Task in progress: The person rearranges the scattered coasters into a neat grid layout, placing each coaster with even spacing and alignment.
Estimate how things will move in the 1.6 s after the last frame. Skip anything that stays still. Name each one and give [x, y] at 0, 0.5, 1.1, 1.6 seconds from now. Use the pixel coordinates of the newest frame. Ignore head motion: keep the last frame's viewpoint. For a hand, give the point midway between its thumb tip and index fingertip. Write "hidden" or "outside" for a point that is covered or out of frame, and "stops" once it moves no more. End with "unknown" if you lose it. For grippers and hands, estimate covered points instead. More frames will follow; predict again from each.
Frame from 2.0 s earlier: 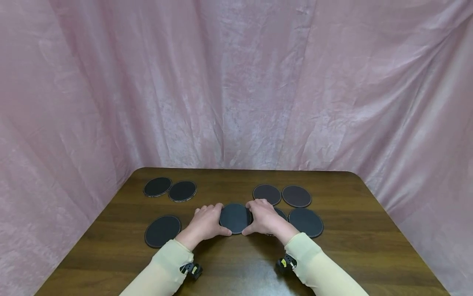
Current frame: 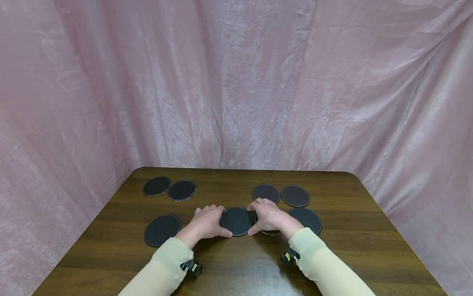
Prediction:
left hand: [227, 223] [227, 224] [227, 217] [211, 208]
right hand: [246, 221] [246, 222] [239, 216] [225, 213]

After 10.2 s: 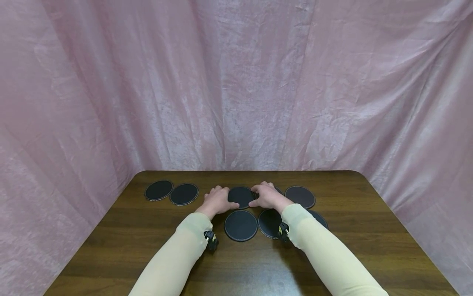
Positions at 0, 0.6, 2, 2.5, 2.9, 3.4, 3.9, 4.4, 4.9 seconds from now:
left hand: [232, 198] [233, 198] [218, 193] [198, 193] [188, 192] [183, 193] stops
right hand: [248, 196] [249, 197] [237, 192] [224, 192] [216, 194] [210, 195] unknown

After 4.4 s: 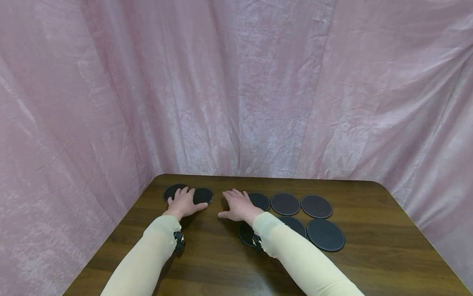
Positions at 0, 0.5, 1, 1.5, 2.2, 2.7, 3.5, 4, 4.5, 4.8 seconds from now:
round black coaster with worn edge: [200, 197] [200, 197] [200, 198] [201, 200] [202, 204] [204, 207] [205, 210] [204, 209] [208, 209] [213, 208]
left hand: [198, 196] [196, 197] [195, 197] [195, 199] [195, 204] [196, 206] [197, 210] [197, 209] [197, 207] [200, 206]
right hand: [219, 202] [219, 204] [216, 206] [215, 207] [214, 209] [213, 211] [213, 214] [213, 212] [216, 210] [221, 208]

